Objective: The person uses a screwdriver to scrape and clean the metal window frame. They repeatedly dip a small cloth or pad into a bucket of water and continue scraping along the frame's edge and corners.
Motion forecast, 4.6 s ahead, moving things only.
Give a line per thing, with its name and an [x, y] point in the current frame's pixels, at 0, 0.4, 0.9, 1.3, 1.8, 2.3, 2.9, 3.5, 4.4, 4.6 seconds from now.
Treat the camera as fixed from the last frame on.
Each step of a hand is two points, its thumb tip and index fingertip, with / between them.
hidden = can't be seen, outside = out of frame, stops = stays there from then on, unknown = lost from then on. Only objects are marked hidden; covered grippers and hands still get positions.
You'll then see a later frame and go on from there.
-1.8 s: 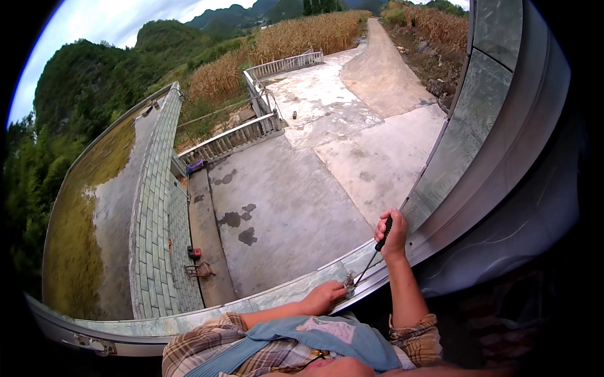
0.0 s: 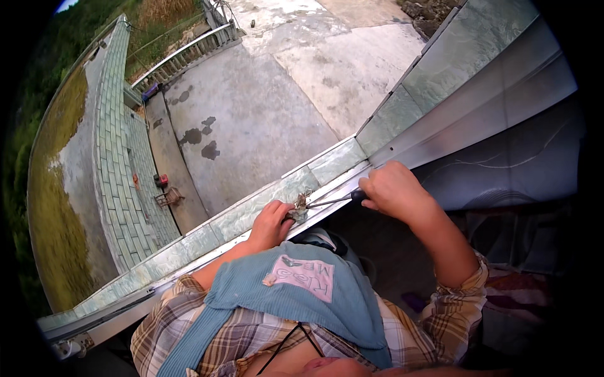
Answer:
black and yellow screwdriver: [351, 196] [348, 204] [345, 203] [338, 201] [325, 207] [312, 216] [317, 223] [342, 235] [329, 229] [324, 225]
small gray cleaning cloth: [299, 205] [298, 210] [295, 210] [289, 213] [276, 222] [259, 228] [251, 225] [276, 223] [273, 219] [271, 222]
left hand: [289, 224]/[292, 210] [288, 222]/[298, 203] [285, 217]/[295, 205] [278, 223]/[288, 210] [266, 228]/[276, 219] [249, 236]/[258, 225] [243, 233]/[252, 219] [265, 235]/[275, 226] [265, 237]/[270, 227] [266, 243]/[268, 233]
right hand: [367, 204]/[374, 189] [362, 209]/[371, 199] [358, 209]/[369, 197] [350, 207]/[361, 194] [337, 213]/[347, 198] [322, 220]/[335, 208] [330, 230]/[342, 221] [357, 245]/[368, 242] [344, 236]/[353, 230] [342, 230]/[349, 225]

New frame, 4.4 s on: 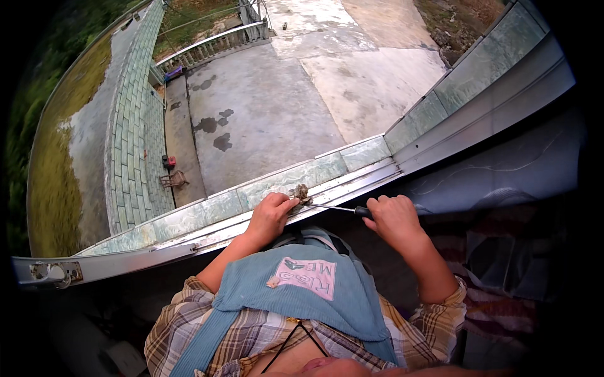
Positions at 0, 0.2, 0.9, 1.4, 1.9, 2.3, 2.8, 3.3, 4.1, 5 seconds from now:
black and yellow screwdriver: [354, 210] [351, 205] [340, 198] [338, 196] [334, 200] [330, 193] [314, 196] [306, 202] [287, 206] [360, 266]
small gray cleaning cloth: [299, 196] [298, 198] [295, 198] [293, 199] [291, 203] [290, 201] [273, 209] [266, 212] [235, 212] [337, 223]
left hand: [287, 213]/[296, 202] [289, 218]/[294, 207] [283, 213]/[286, 208] [280, 214]/[282, 204] [281, 215]/[284, 204] [278, 214]/[283, 204] [264, 222]/[266, 214] [255, 223]/[258, 216] [226, 224]/[227, 215] [320, 230]/[329, 224]
right hand: [366, 219]/[377, 213] [367, 212]/[373, 208] [360, 197]/[362, 200] [358, 197]/[361, 193] [349, 207]/[357, 197] [347, 194]/[350, 187] [330, 193]/[333, 189] [323, 205]/[325, 196] [301, 211]/[306, 200] [363, 280]/[375, 280]

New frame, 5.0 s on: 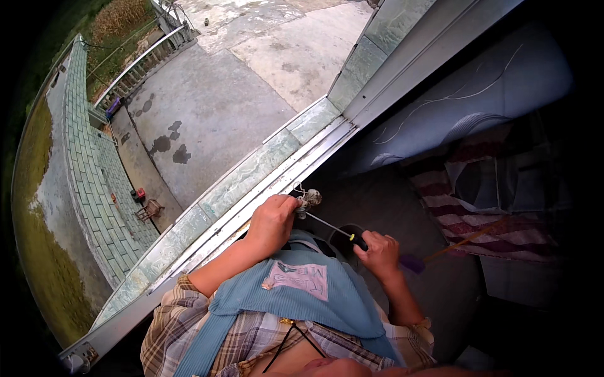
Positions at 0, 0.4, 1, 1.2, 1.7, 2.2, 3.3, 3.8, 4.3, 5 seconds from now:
black and yellow screwdriver: [346, 235] [361, 273] [337, 306] [321, 304] [286, 297] [279, 305] [277, 301] [282, 301] stops
small gray cleaning cloth: [307, 201] [356, 231] [352, 248] [339, 252] [329, 243] [323, 242] [330, 239] [328, 242] [324, 239] [325, 237]
left hand: [292, 214]/[299, 205] [341, 233]/[349, 226] [346, 247]/[348, 247] [335, 250]/[335, 251] [328, 240]/[325, 243] [322, 241]/[328, 235] [327, 240]/[330, 238] [326, 238]/[330, 239] [331, 236]/[329, 235] [323, 234]/[326, 231]
right hand: [355, 246]/[367, 244] [361, 283]/[369, 287] [335, 313]/[335, 319] [318, 308]/[317, 313] [285, 298]/[282, 304] [276, 302]/[277, 304] [274, 298]/[275, 300] [280, 298]/[281, 300] stops

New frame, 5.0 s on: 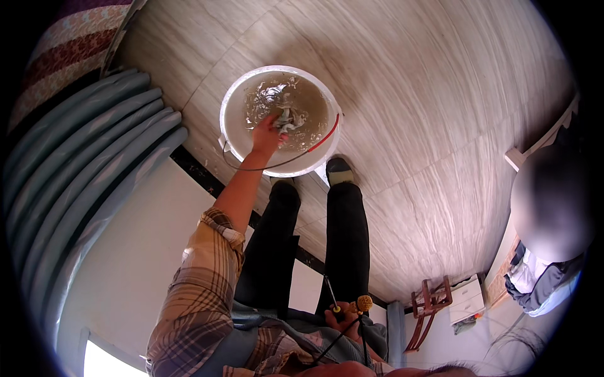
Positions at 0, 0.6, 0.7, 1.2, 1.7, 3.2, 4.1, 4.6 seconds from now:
black and yellow screwdriver: [335, 304] [335, 305] [335, 304] [335, 304] [337, 291] [380, 266] [148, 354] [138, 359]
small gray cleaning cloth: [286, 121] [289, 119] [276, 120] [283, 130] [294, 150] [331, 216] [121, 346] [121, 328]
left hand: [277, 130]/[274, 119] [284, 128]/[280, 115] [273, 123]/[267, 111] [281, 121]/[287, 118] [290, 128]/[294, 136] [331, 224]/[320, 192] [123, 348]/[120, 345] [120, 329]/[112, 321]
right hand: [324, 312]/[331, 306] [323, 312]/[331, 305] [323, 313]/[331, 305] [321, 315]/[330, 306] [325, 303]/[334, 298] [372, 278]/[365, 277] [167, 372]/[164, 357] [150, 373]/[135, 363]

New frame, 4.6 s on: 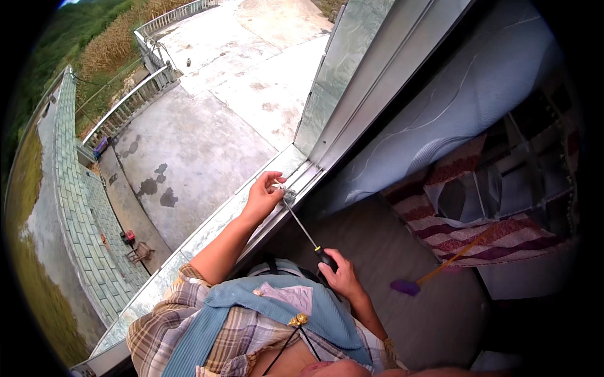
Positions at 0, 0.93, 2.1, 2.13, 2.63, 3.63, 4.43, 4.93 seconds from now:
black and yellow screwdriver: [314, 245] [348, 225] [338, 185] [339, 185] [338, 189] [331, 183] [320, 201] [310, 191]
small gray cleaning cloth: [286, 195] [303, 182] [317, 180] [317, 179] [317, 178] [323, 175] hidden hidden
left hand: [282, 190]/[281, 175] [303, 188]/[306, 175] [313, 188]/[316, 178] [313, 187]/[316, 178] [313, 187]/[317, 181] [323, 185]/[322, 182] [306, 204]/[304, 200] [292, 216]/[292, 209]
right hand: [320, 263]/[325, 250] [353, 245]/[356, 224] [347, 203]/[348, 187] [349, 204]/[350, 187] [348, 210]/[348, 189] [338, 207]/[341, 205] [331, 219]/[332, 210] [321, 199]/[316, 185]

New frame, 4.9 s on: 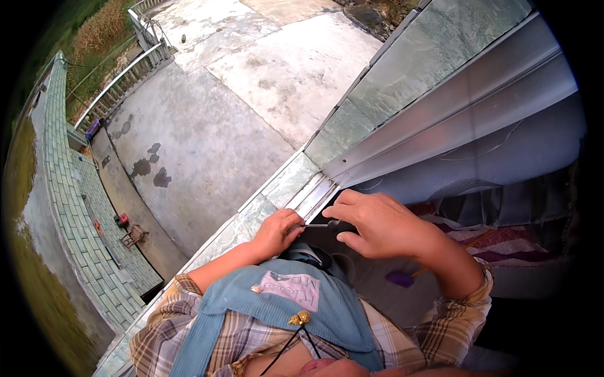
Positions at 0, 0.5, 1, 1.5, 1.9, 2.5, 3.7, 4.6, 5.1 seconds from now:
black and yellow screwdriver: [330, 225] [350, 191] [360, 183] [349, 192] [293, 220] [276, 206] [263, 245] [290, 241] [301, 241]
small gray cleaning cloth: hidden [319, 201] [331, 189] [330, 186] [329, 190] [330, 190] [324, 204] [328, 191] [328, 191]
left hand: [300, 232]/[301, 225] [321, 204]/[319, 196] [325, 196]/[327, 188] [329, 193]/[328, 187] [329, 194]/[327, 184] [329, 193]/[328, 189] [319, 208]/[319, 202] [325, 193]/[324, 185] [322, 198]/[326, 186]
right hand: [342, 235]/[337, 219] [331, 191]/[327, 176] [343, 177]/[338, 158] [332, 187]/[327, 173] [280, 216]/[278, 208] [262, 207]/[267, 199] [243, 259]/[244, 243] [278, 245]/[280, 231] [286, 248]/[288, 231]

